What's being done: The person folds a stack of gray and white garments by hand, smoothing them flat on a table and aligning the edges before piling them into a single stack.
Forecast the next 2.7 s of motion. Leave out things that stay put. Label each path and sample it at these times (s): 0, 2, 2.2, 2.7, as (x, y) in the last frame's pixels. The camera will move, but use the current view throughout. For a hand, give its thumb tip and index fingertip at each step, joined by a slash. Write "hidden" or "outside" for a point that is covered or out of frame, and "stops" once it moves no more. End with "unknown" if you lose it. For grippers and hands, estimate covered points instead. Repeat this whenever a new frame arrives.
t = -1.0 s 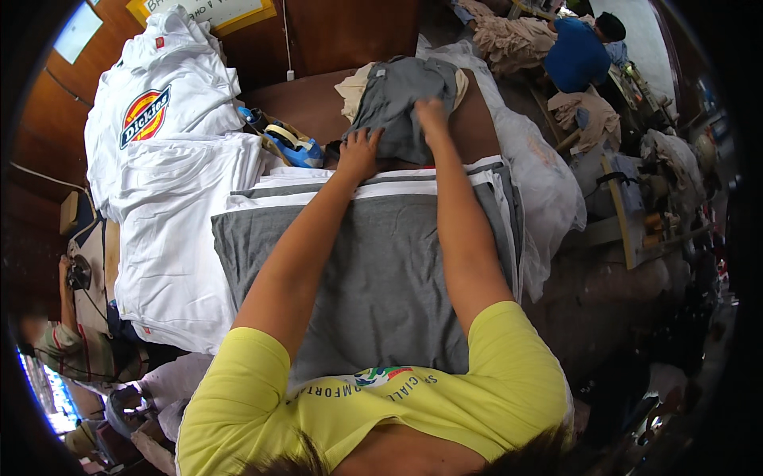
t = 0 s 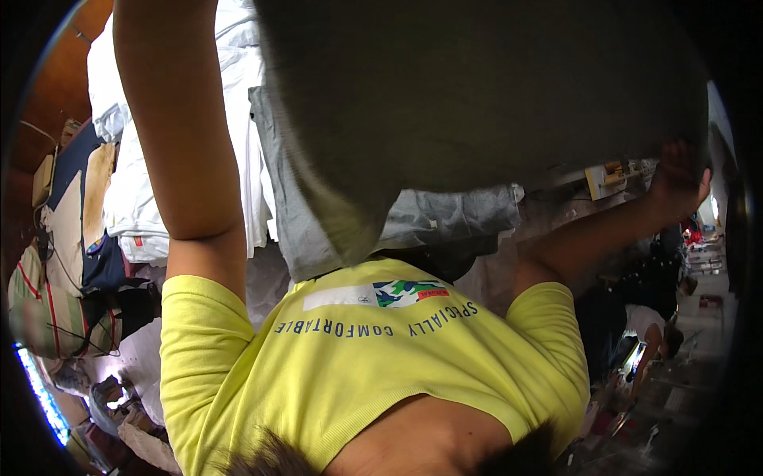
gray garment: (465, 101) (401, 167) (407, 164) (410, 164)
right hand: (705, 178)/(688, 141) (496, 183)/(501, 186) (523, 185)/(524, 191) (490, 186)/(505, 178)

